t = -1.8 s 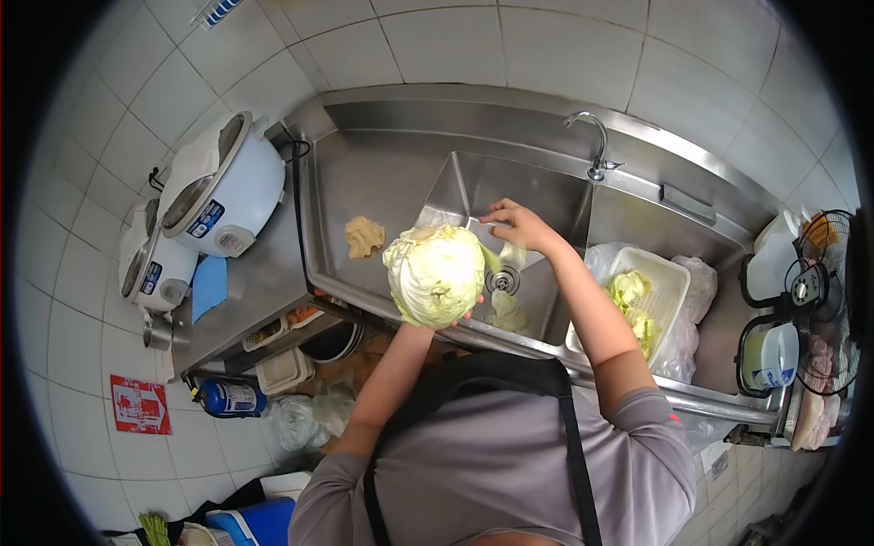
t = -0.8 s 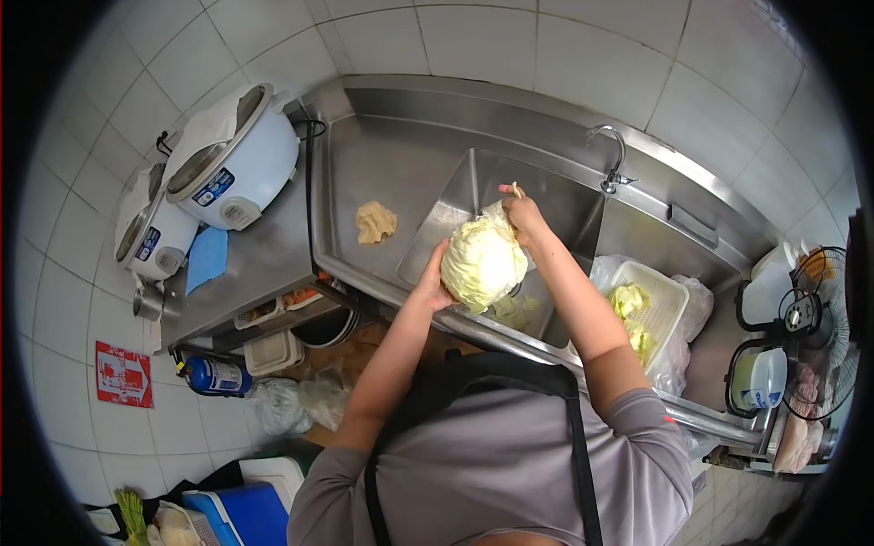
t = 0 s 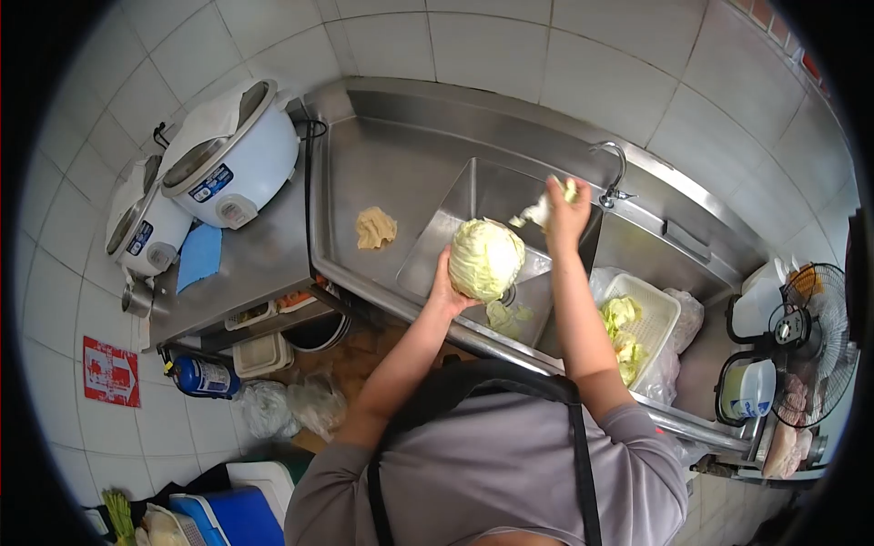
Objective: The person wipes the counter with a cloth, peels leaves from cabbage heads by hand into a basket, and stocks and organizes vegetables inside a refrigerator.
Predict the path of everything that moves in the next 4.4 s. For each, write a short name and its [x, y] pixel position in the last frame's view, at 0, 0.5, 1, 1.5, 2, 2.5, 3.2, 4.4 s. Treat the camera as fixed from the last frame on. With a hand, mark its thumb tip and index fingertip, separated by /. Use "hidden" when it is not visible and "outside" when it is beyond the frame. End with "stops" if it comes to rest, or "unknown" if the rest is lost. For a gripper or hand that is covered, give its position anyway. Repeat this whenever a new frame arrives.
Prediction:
pale green cabbage head: [485, 259] [415, 251] [259, 365] [248, 330] [234, 273] [238, 246] [240, 254] hidden
left hand: [444, 244]/[480, 249] [405, 259]/[369, 245] [246, 406]/[246, 398] [311, 408]/[318, 403] [326, 385]/[332, 380] [325, 384]/[331, 378] [325, 388]/[330, 383] [290, 364]/[290, 358]
right hand: [552, 179]/[564, 183] [454, 247]/[439, 236] [268, 343]/[261, 357] [246, 321]/[248, 323] [232, 272]/[236, 268] [234, 245]/[240, 238] [237, 252]/[244, 240] [406, 359]/[410, 348]

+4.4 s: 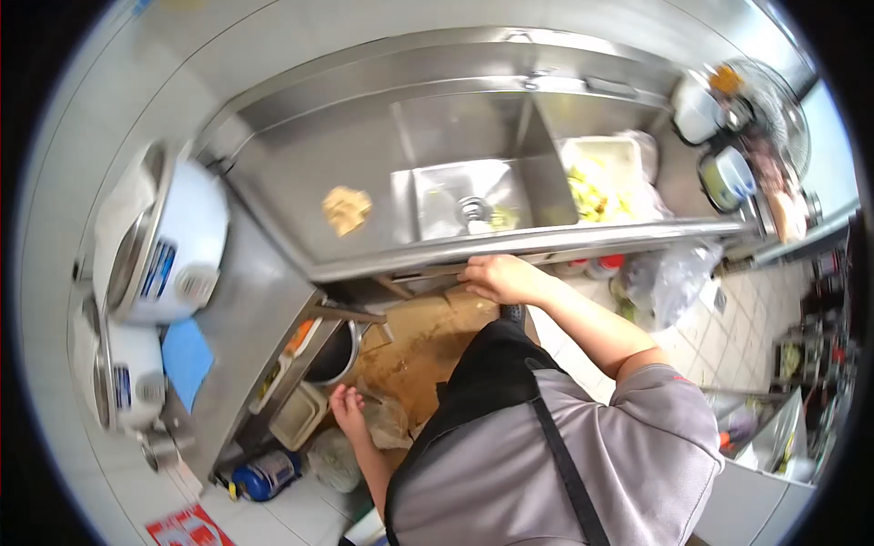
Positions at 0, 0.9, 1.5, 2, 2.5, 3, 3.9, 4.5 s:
white plastic basket: [602, 179] [604, 183] [696, 155] [760, 330] [796, 332] [819, 340] [822, 358] [813, 350]
left hand: [348, 392]/[343, 386] [510, 177]/[499, 168] [626, 144]/[630, 153] [726, 305]/[722, 313] [765, 309]/[762, 317] [794, 319]/[792, 324] [814, 336]/[810, 341] [832, 293]/[829, 291]
right hand: [474, 292]/[469, 280] [630, 201]/[628, 203] [717, 205]/[711, 202] [753, 379]/[748, 375] [795, 367]/[787, 368] [816, 376]/[815, 381] [808, 384]/[807, 385] [806, 367]/[805, 368]

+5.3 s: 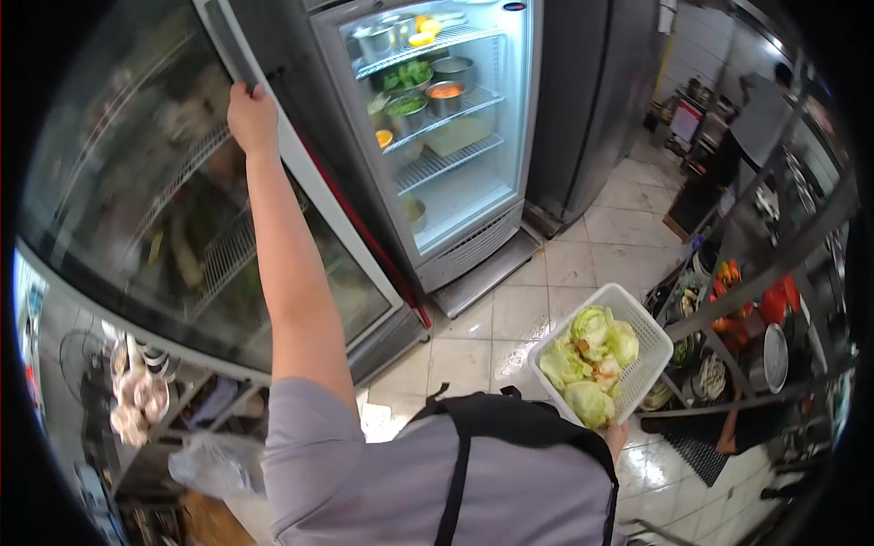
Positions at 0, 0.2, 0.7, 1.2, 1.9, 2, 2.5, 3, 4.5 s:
white plastic basket: [601, 358] [590, 325] [513, 321] [422, 403] [393, 407] stops
glass refrigerator door: [191, 212] [198, 228] [206, 394] [230, 505] [248, 470] [246, 472] [243, 473] [241, 457] [279, 418]
silver foil pouch: hidden hidden hidden [316, 292] [316, 292] [316, 292] [316, 292] [316, 292] [359, 381]
clear bag of yellow food pieces: hidden hidden hidden hidden [354, 236] [354, 236] [354, 236] [354, 236] [365, 344]
left hand: [260, 86]/[243, 85] [255, 93]/[240, 93] [282, 438]/[290, 425] [345, 530]/[324, 542] outside outside [274, 545]/outside [277, 540]/[275, 543] [345, 392]/[339, 387]
right hand: [609, 421]/[614, 408] [619, 377]/[620, 361] [570, 320]/[559, 312] [451, 383]/[441, 381] [397, 379]/[391, 376] [375, 389]/[373, 388] [360, 381]/[358, 381] [317, 301]/[320, 283] [357, 370]/[354, 369]

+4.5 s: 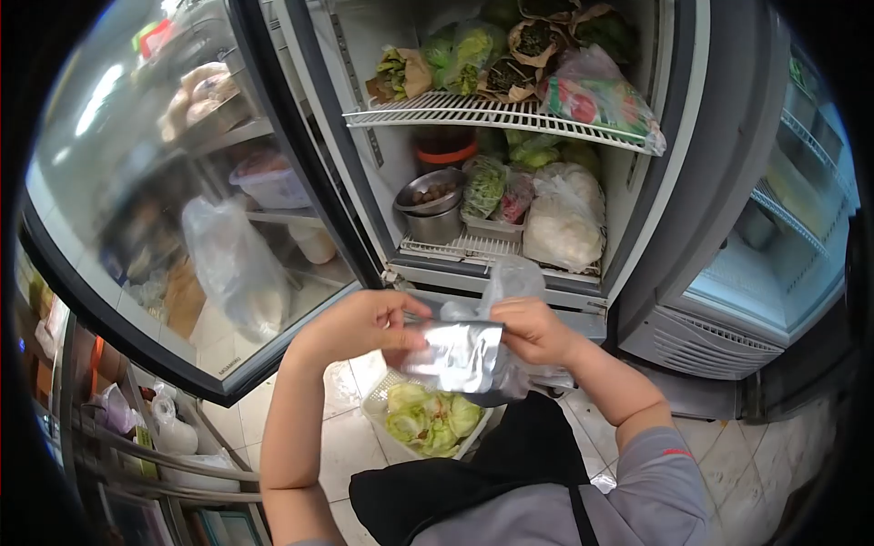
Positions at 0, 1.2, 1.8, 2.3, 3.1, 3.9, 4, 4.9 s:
silver foil pouch: [451, 355] [421, 33] [393, 70] [397, 78] hidden [415, 73] stops
clear bag of yellow food pieces: [522, 321] [662, 391] [650, 403] [657, 398] [593, 411] [593, 411] [593, 411] hidden
bag of leafy greens: [544, 147] [544, 147] hidden hidden [539, 145] [544, 146] [550, 160] [551, 72]
left hand: [425, 343]/[423, 326] [413, 7]/[400, 0] [393, 2]/outside [377, 72]/[349, 66] [507, 274]/[483, 250] [507, 276]/[483, 252] [507, 276]/[483, 252] [513, 73]/[462, 29]
right hand: [492, 335]/[490, 327] [690, 358]/[690, 366] [682, 365]/[677, 381] [681, 364]/[676, 376] [537, 151]/[557, 146] [570, 115]/[581, 106] [578, 127]/[589, 114] [571, 28]/outside

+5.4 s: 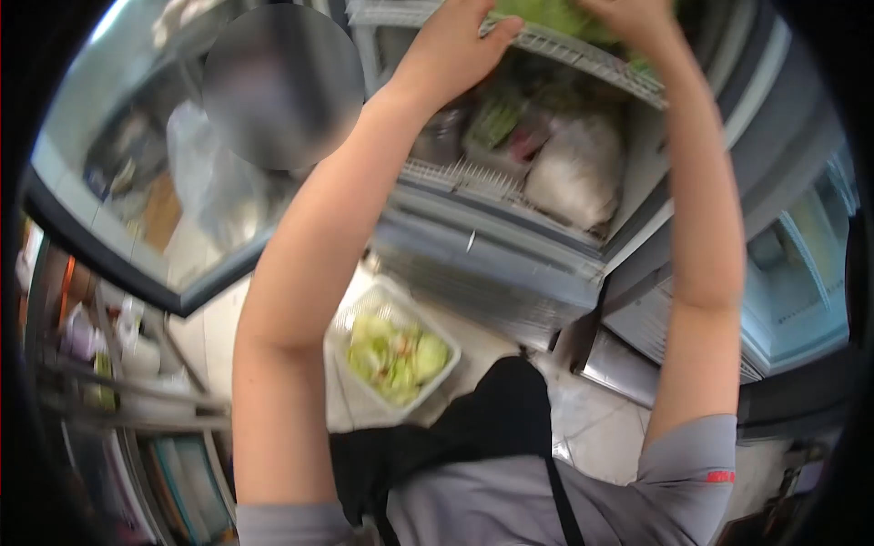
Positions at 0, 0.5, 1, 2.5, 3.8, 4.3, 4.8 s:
bag of leafy greens: [560, 16] [585, 25] [611, 35] stops
green lettuce head: [369, 359] [373, 355] [379, 359] [441, 234] [530, 108] hidden hidden
left hand: [524, 8]/outside [368, 357]/[343, 342] [382, 368]/[362, 344] [345, 278]/[336, 267] [390, 371]/[374, 362] [411, 383]/[392, 362] [409, 371]/[386, 359]
right hand: outside [629, 79]/[636, 49] [542, 286]/[541, 270] [481, 229]/[450, 216] [535, 91]/[545, 78] [455, 299]/[450, 286] [455, 253]/[454, 237]

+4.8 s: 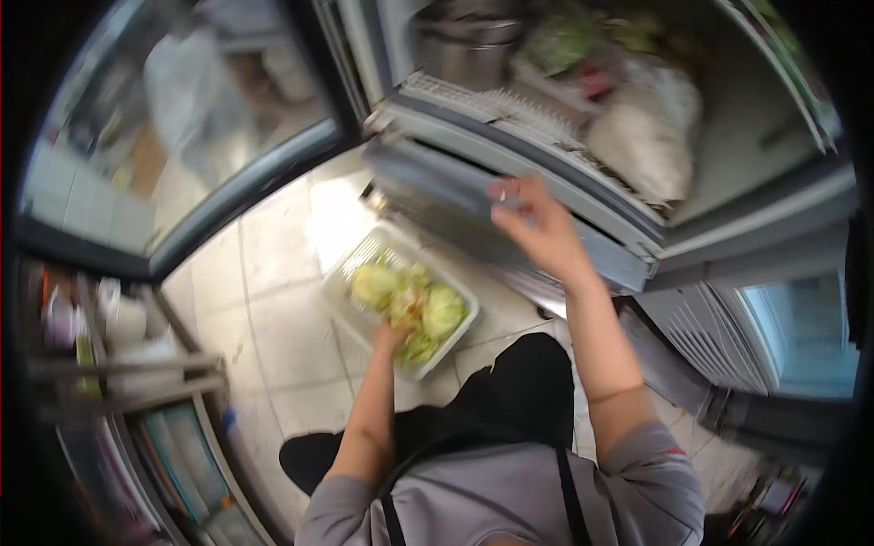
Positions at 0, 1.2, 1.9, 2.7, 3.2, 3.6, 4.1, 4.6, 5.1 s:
green lettuce head: [414, 341] [354, 332] [360, 237] [447, 246] [652, 18] hidden hidden hidden hidden
yellowed lettuce head: hidden hidden [614, 60] [615, 65] [615, 65] [615, 65] [472, 264] [386, 323] [269, 340]
small green lettuce head: [625, 35] [625, 35] [625, 35] [625, 35] [625, 35] [625, 35] [627, 16] outside [362, 280]
left hand: [413, 330]/[388, 312] [359, 353]/[320, 345] [356, 269]/[306, 247] [458, 304]/[349, 209] [403, 333]/[362, 294] [339, 408]/[314, 395] [433, 265]/[456, 254] [358, 331]/[370, 309] [258, 348]/[274, 315]
right hand: [498, 215]/[498, 192] [676, 19]/[704, 22] [639, 106]/[650, 64] [480, 243]/[454, 175] outside [679, 4]/outside outside outside [364, 271]/[364, 257]

